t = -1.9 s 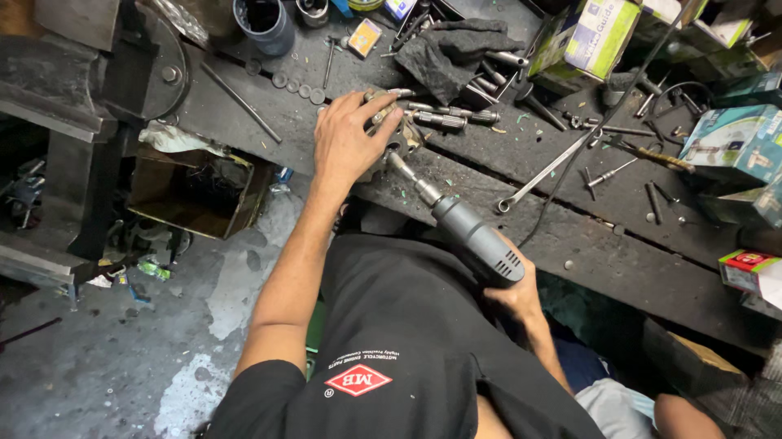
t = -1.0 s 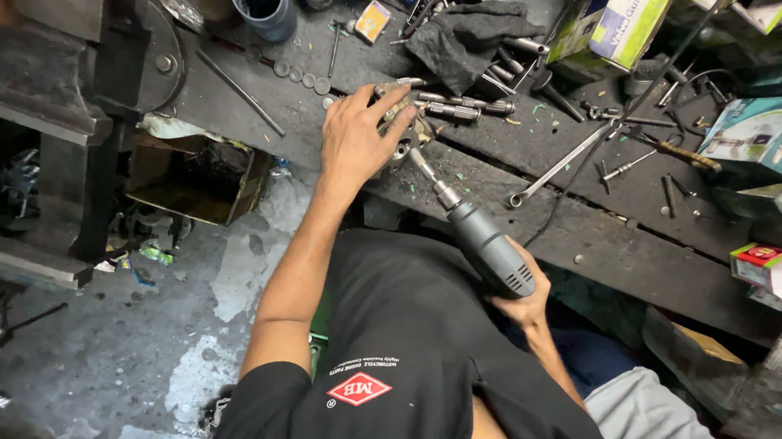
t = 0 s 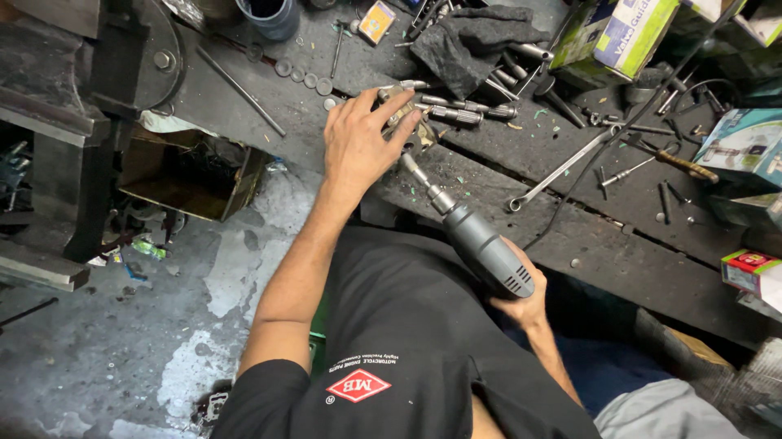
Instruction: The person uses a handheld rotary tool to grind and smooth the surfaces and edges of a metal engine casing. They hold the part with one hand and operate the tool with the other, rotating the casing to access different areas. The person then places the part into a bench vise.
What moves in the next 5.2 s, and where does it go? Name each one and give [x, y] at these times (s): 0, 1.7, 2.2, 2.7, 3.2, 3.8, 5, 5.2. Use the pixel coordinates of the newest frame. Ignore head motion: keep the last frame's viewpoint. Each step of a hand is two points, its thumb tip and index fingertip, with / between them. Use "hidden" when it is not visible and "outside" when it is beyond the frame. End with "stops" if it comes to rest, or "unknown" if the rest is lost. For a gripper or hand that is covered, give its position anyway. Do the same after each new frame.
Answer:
gray corded drill with grinding bit: [481, 244] [573, 294] [606, 290] [600, 273] [544, 251] [489, 254] [493, 210] [474, 243]
metal engine casing: [401, 126] hidden hidden hidden [398, 147] [410, 125] [425, 145] [425, 143]
right hand: [489, 299]/[502, 242] [559, 356]/[588, 305] [616, 363]/[607, 293] [606, 346]/[614, 280] [535, 312]/[563, 257] [490, 307]/[513, 252] [533, 266]/[524, 200] [509, 292]/[506, 228]

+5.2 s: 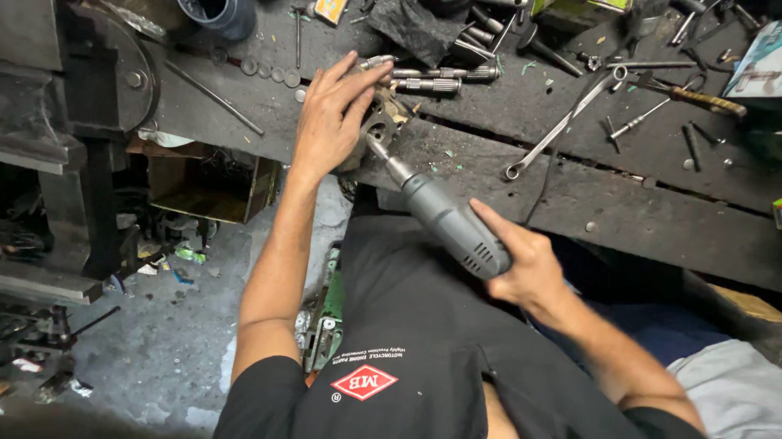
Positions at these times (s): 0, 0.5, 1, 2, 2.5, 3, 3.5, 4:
gray corded drill with grinding bit: [447, 221] [492, 215] [458, 158] [528, 197] [485, 184] [412, 58] [352, 221] [583, 287]
metal engine casing: [376, 122] [375, 130] [365, 118] [375, 135] [360, 134] [359, 131] [367, 129] [389, 99]
left hand: [371, 90]/[386, 66] [374, 89]/[383, 72] [363, 83]/[365, 42] [316, 151]/[320, 136] [288, 88]/[329, 68] [288, 91]/[336, 72] [287, 91]/[340, 84] [423, 90]/[343, 40]
right hand: [492, 270]/[477, 201] [519, 275]/[522, 205] [523, 224]/[487, 139] [553, 273]/[550, 227] [523, 251]/[526, 188] [495, 80]/[471, 44] [389, 298]/[365, 188] [558, 354]/[587, 309]

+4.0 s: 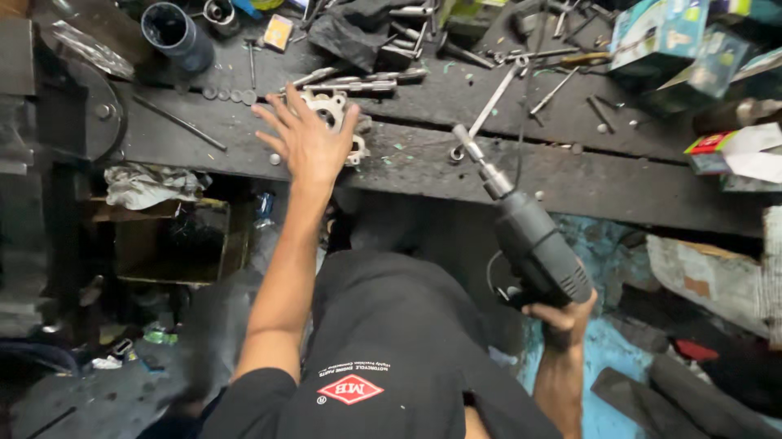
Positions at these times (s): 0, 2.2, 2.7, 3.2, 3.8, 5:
gray corded drill with grinding bit: [533, 241] [418, 243] [426, 239] [436, 217] [433, 221] [432, 224]
metal engine casing: [332, 124] hidden hidden [347, 134] [344, 143] hidden
right hand: [532, 309]/[544, 260] [429, 280]/[440, 237] [438, 288]/[443, 234] [467, 268]/[451, 232] [448, 272]/[436, 257] [447, 278]/[436, 253]

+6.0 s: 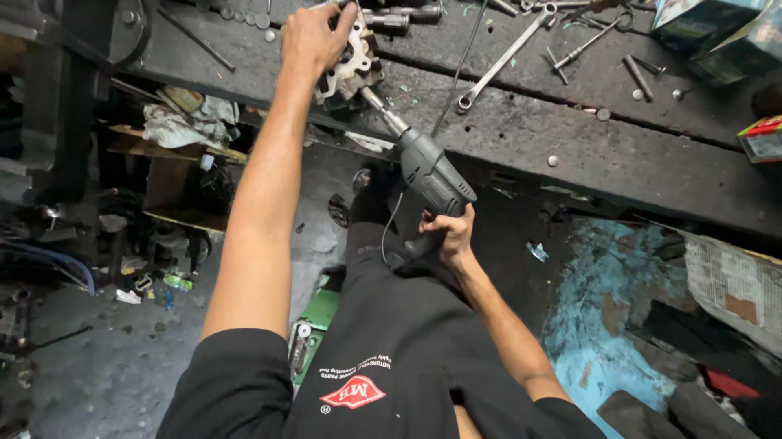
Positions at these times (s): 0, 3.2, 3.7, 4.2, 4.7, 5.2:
gray corded drill with grinding bit: [431, 171] [413, 170] [457, 184] [429, 171] [440, 155] [439, 135]
right hand: [435, 222]/[429, 211] [420, 228]/[429, 187] [468, 244]/[460, 213] [438, 224]/[439, 200] [459, 211]/[442, 182] [476, 186]/[463, 133]

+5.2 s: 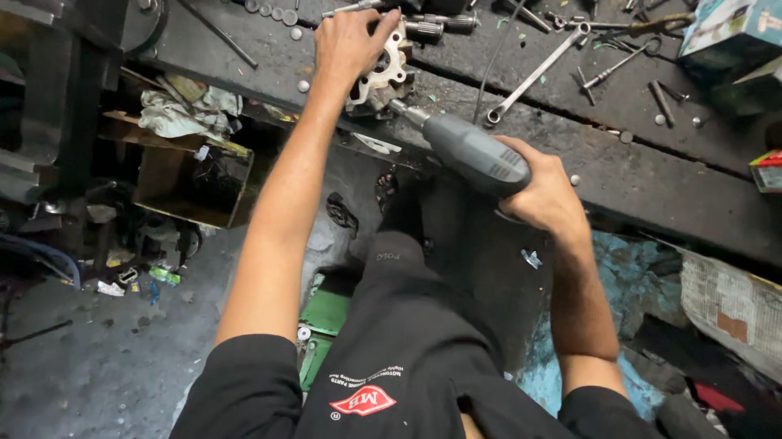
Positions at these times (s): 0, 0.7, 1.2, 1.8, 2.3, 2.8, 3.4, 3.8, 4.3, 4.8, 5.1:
gray corded drill with grinding bit: [469, 150] [414, 187] [405, 193] [442, 167] [473, 165] [441, 183] [431, 167] [432, 172] [434, 178] [433, 210] [429, 225]
metal engine casing: [382, 73] [375, 67] [376, 65] [383, 78] [397, 84] [393, 71] [381, 54] [386, 55] [384, 56] [392, 93] [395, 107]
left hand: [398, 15]/[378, 20] [386, 11]/[368, 17] [386, 7]/[367, 13] [390, 29]/[378, 31] [405, 42]/[388, 49] [399, 21]/[384, 30] [406, 2]/[387, 2] [411, 1]/outside [406, 7]/[388, 10] [414, 34]/[392, 35] [414, 51]/[395, 56]
right hand: [503, 204]/[494, 149] [412, 224]/[442, 177] [418, 243]/[440, 180] [454, 226]/[462, 178] [486, 214]/[475, 209] [434, 234]/[435, 216] [424, 216]/[443, 168] [422, 204]/[441, 162] [436, 217]/[458, 170] [432, 227]/[457, 195] [425, 240]/[452, 211]

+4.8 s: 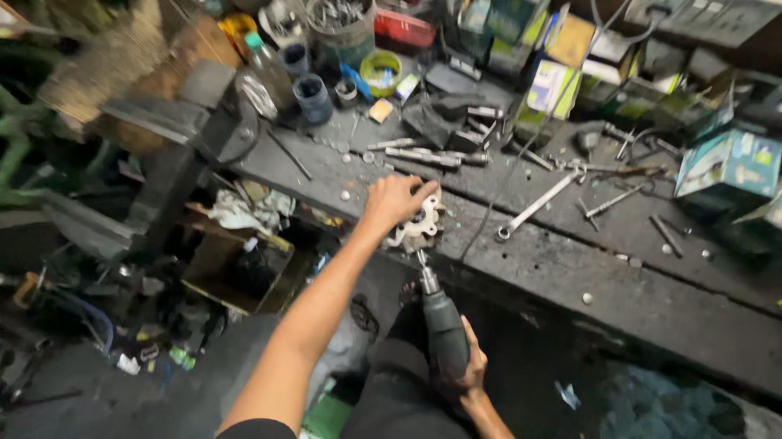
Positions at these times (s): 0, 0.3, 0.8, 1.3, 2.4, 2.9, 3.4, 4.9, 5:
gray corded drill with grinding bit: [444, 328] [438, 342] [449, 330] [495, 309] [468, 323] [453, 332] [439, 331] [457, 337] [457, 333]
metal engine casing: [417, 222] [417, 233] [420, 226] [420, 228] [421, 225] [423, 231] stops
left hand: [436, 184]/[421, 183] [436, 195]/[422, 197] [435, 190]/[420, 194] [437, 194]/[423, 195] [442, 195]/[426, 196] [437, 194]/[423, 197] [437, 195]/[422, 200] stops
right hand: [441, 345]/[466, 316] [434, 357]/[462, 331] [449, 370]/[475, 325] [514, 372]/[503, 337] [454, 370]/[455, 340] [442, 368]/[471, 327] [432, 366]/[468, 325] [445, 377]/[460, 343] [446, 371]/[471, 333]

